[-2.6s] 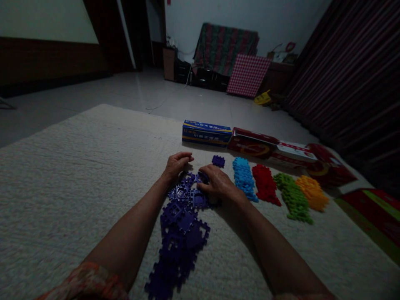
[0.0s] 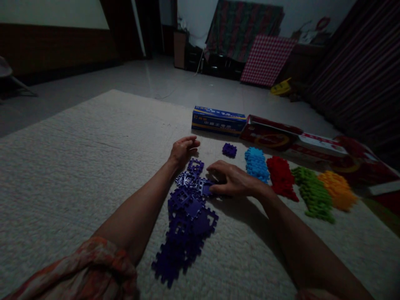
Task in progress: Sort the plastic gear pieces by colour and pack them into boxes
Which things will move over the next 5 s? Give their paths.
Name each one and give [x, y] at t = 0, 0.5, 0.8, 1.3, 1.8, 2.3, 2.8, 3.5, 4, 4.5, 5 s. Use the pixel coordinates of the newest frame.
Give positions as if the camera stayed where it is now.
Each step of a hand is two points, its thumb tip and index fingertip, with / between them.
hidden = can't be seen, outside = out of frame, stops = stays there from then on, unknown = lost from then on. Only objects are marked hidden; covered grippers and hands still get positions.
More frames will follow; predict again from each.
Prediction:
purple gear frame piece: [208, 187] [209, 187] [207, 185] [227, 155] [230, 147] [230, 148] [230, 148] [230, 148] hidden hidden hidden
purple gear piece with round hole: [222, 190] [222, 190] [222, 190] [222, 190] [222, 190] [222, 189] [220, 184] [221, 175] [230, 146] stops
right hand: [209, 188]/[206, 174] [211, 199]/[203, 182] [212, 196]/[206, 182] [226, 166]/[223, 152] [230, 151]/[230, 141] [225, 194]/[219, 180] [224, 190]/[218, 186] [225, 184]/[219, 176] [232, 151]/[229, 141] [216, 161]/[211, 156] [206, 176]/[197, 176]

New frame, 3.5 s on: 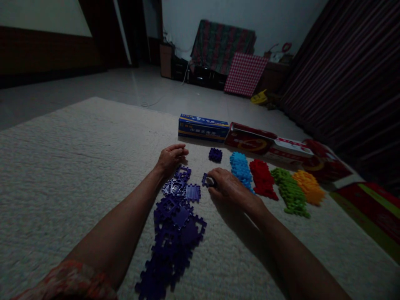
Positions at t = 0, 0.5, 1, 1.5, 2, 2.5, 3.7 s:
purple gear piece with round hole: [208, 180] [216, 151] [215, 152] [215, 152] [215, 152] [215, 152] hidden
purple gear frame piece: [183, 173] [183, 173] [183, 173] [183, 173] [183, 173] [189, 171] [216, 149]
left hand: [184, 150]/[184, 146] [185, 150]/[185, 146] [180, 149]/[181, 144] [177, 147]/[176, 141] stops
right hand: [212, 188]/[206, 181] [217, 156]/[214, 147] [203, 167]/[197, 162] [193, 182]/[184, 183] [197, 177]/[193, 175] [194, 168]/[193, 169] [217, 155]/[212, 149]

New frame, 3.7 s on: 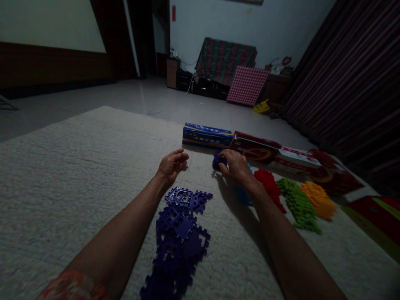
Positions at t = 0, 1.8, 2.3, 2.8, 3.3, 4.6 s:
pile of purple gear pieces: [178, 241] [175, 245] [181, 231] [188, 206] stops
left hand: [183, 155]/[182, 150] [165, 213]/[174, 198] [171, 203]/[180, 191] [177, 177]/[183, 174] [187, 164]/[191, 160] [188, 165]/[192, 163]
right hand: [220, 164]/[216, 158] outside/[176, 239] [158, 290]/[172, 230] [173, 250]/[180, 205] [210, 187]/[202, 176] [209, 187]/[198, 181]

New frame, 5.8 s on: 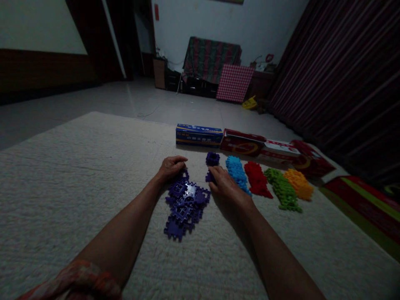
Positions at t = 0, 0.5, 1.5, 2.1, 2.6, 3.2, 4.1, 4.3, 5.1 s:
solid purple gear tile: [210, 177] [211, 169] [212, 155] [212, 155] [212, 155] [212, 155] hidden hidden hidden
purple gear frame piece: hidden hidden hidden hidden [189, 178] [196, 171] [210, 153] stops
left hand: [184, 165]/[187, 161] [184, 165]/[187, 161] [178, 156]/[179, 152] stops

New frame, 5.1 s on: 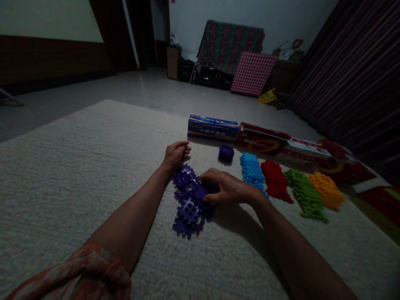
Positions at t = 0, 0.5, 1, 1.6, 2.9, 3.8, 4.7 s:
solid purple gear tile: [201, 193] [206, 191] [216, 172] [217, 169] [222, 167] [225, 150] [227, 152]
solid purple gear tile: hidden hidden hidden hidden hidden [221, 169] [207, 174]
right hand: [205, 198]/[198, 181] [205, 199]/[197, 188] [220, 169]/[214, 165] [220, 175]/[216, 167] [223, 174]/[218, 162] [226, 155]/[223, 144] [210, 180]/[205, 166]

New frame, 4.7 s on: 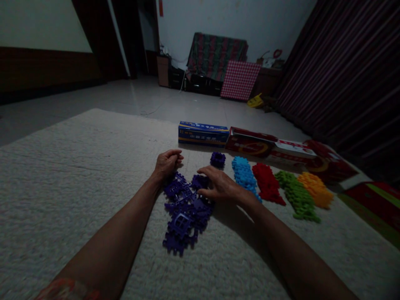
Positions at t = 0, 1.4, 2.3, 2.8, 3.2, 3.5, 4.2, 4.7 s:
purple gear frame piece: hidden hidden hidden hidden hidden [203, 189] [213, 175] [211, 180]
right hand: [202, 187]/[197, 173] [224, 164]/[215, 162] [225, 162]/[216, 159] [226, 162]/[216, 156] [210, 174]/[204, 170] [202, 190]/[197, 183] [218, 179]/[212, 178] [215, 185]/[217, 184]

